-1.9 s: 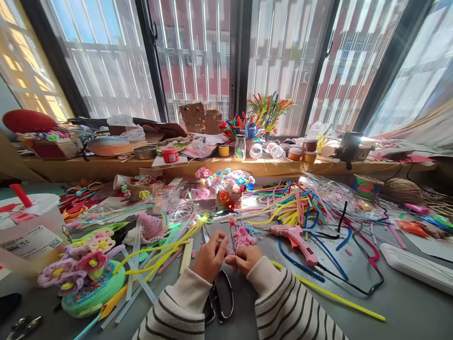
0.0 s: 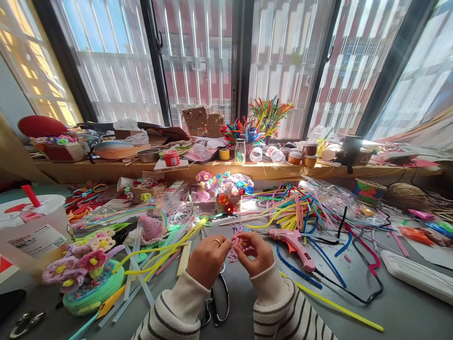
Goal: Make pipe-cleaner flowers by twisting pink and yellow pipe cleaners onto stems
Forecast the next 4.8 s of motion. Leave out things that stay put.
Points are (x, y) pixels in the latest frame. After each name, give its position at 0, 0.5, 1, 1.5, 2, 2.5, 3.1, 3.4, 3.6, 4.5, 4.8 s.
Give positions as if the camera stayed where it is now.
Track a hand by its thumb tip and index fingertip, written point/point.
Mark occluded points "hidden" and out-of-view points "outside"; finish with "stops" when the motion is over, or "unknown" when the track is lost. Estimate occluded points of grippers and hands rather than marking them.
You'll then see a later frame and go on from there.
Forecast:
small pink flower on a thin stem: (234, 237) (219, 176) (227, 182) (230, 184) (228, 186) (230, 188) hidden hidden hidden hidden hidden
left hand: (228, 245)/(230, 248) (220, 184)/(220, 184) (226, 186)/(227, 184) (228, 188)/(227, 183) (228, 191)/(228, 184) (230, 189)/(231, 183) (231, 189)/(230, 185) (229, 189)/(229, 183) (230, 189)/(229, 186) (228, 208)/(232, 199) (224, 236)/(228, 232)
right hand: (238, 247)/(237, 238) (236, 247)/(245, 227) (234, 248)/(242, 230) (234, 248)/(240, 232) (234, 249)/(238, 234) (233, 251)/(235, 238) (232, 253)/(233, 240) (232, 253)/(232, 240) (232, 254)/(232, 240) (226, 263)/(225, 269) (272, 281)/(266, 279)

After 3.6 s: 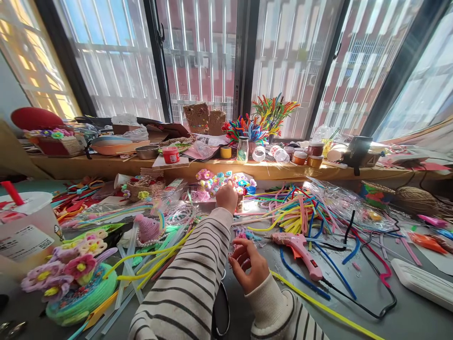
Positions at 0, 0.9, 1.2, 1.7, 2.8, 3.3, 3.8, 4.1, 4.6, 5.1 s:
bright yellow pipe cleaner: (323, 307) (323, 307) (323, 307) (328, 317) (297, 277) (296, 275) (287, 279) (266, 266) (150, 263) (150, 266)
left hand: (231, 189)/(231, 185) (229, 209)/(234, 199) (225, 239)/(229, 235) (269, 291)/(276, 274) (243, 255)/(243, 257) (244, 257)/(251, 240) (256, 260)/(251, 262) (231, 250)/(228, 254) (150, 246)/(154, 243) (142, 258)/(142, 259)
right hand: (233, 259)/(233, 245) (227, 270)/(226, 275) (277, 291)/(270, 288) (301, 288)/(295, 291) (275, 262)/(276, 266) (280, 261)/(279, 266) (275, 266)/(272, 269) (278, 265)/(277, 266) (268, 256)/(266, 258) (248, 253)/(242, 250)

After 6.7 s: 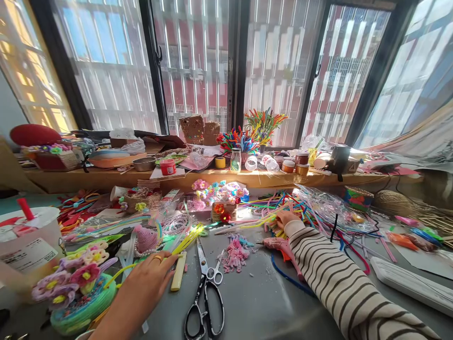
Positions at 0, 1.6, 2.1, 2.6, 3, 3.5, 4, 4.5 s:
bright yellow pipe cleaner: (173, 254) (162, 265) stops
left hand: (172, 271)/(179, 261) (217, 240)/(223, 234) (214, 240)/(219, 233) (213, 240)/(220, 235) (214, 240)/(219, 233) (234, 230)/(239, 226) (268, 229)/(269, 225) (267, 222)/(265, 217)
right hand: (278, 220)/(275, 220) (276, 219)/(275, 216) (276, 223)/(267, 220) (272, 221)/(271, 223) (272, 211)/(274, 215) (274, 212)/(276, 216) (277, 219)/(272, 218) (275, 219)/(273, 219)

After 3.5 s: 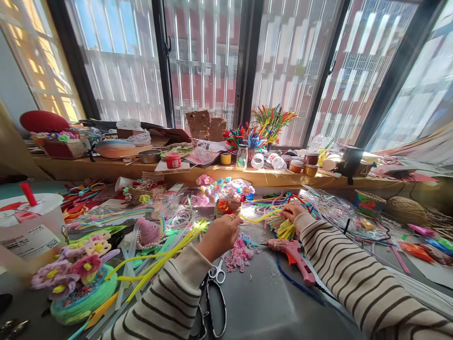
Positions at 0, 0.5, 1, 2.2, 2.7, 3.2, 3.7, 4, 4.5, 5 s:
pale yellow pipe cleaner: hidden hidden hidden (285, 210) (279, 210) (248, 205) (280, 222) (266, 226) (264, 227) (267, 231)
light pink pipe cleaner: hidden hidden hidden hidden hidden (250, 207) (287, 220) (271, 226) (275, 228) (276, 233)
left hand: (239, 228)/(244, 224) (273, 229)/(275, 226) (273, 222)/(270, 216) (275, 218)/(275, 219) (261, 215)/(261, 218) (210, 222)/(211, 224) (219, 248)/(222, 253) (223, 251)/(225, 249) (222, 251)/(223, 248) (214, 245)/(215, 239)
right hand: (280, 212)/(281, 216) (282, 219)/(277, 218) (281, 219)/(279, 219) (279, 221)/(277, 219) (282, 219)/(280, 217) (288, 216)/(284, 217) (255, 234)/(248, 226) (253, 230)/(248, 234) (241, 234)/(239, 238) (249, 230)/(247, 233)

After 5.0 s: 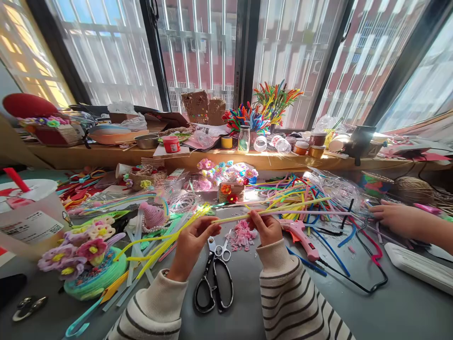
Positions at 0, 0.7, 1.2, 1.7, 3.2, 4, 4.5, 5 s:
pale yellow pipe cleaner: (270, 212) (270, 214) (285, 212) (288, 214) (196, 233) (214, 223) (228, 218) (233, 220)
light pink pipe cleaner: (280, 213) (280, 215) (292, 216) (294, 217) (190, 237) (199, 231) (205, 230) (238, 220)
left hand: (217, 226)/(217, 220) (216, 227)/(218, 228) (210, 220)/(210, 224) (220, 222)/(221, 226) (230, 219)/(238, 218) (232, 221)/(235, 223) (226, 218)/(228, 218) (228, 219)/(231, 219)
right hand: (252, 211)/(250, 214) (253, 213)/(250, 218) (259, 212)/(258, 220) (265, 210)/(264, 216) (252, 214)/(248, 217) (251, 215)/(245, 217) (258, 212)/(254, 214) (253, 215)/(247, 217)

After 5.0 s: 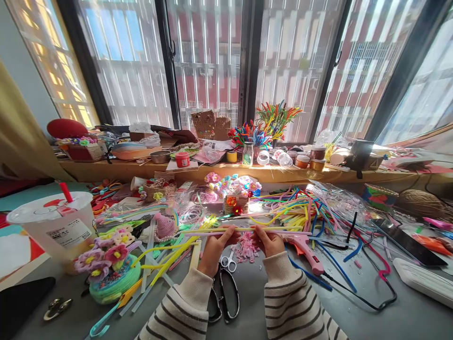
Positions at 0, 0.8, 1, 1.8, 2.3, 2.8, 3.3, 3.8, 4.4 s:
pale yellow pipe cleaner: (239, 230) (219, 251) (215, 256) (210, 253) (204, 254) (215, 256) (213, 249) (210, 250) (212, 254)
light pink pipe cleaner: (244, 230) (266, 224) (263, 222) (233, 233) (235, 229) (229, 235) stops
left hand: (235, 228)/(237, 228) (206, 216)/(205, 222) (206, 217)/(205, 223) (213, 216)/(212, 228) (204, 215)/(205, 223) (219, 219)/(223, 224) (225, 223)/(227, 224) (227, 224)/(225, 226) (229, 226)/(232, 229)
right hand: (258, 224)/(253, 227) (278, 220)/(270, 223) (279, 220)/(273, 220) (239, 237)/(231, 243) (242, 236)/(233, 241) (236, 241)/(228, 248) (235, 239)/(227, 247) (230, 245)/(228, 252) (231, 243)/(226, 254)

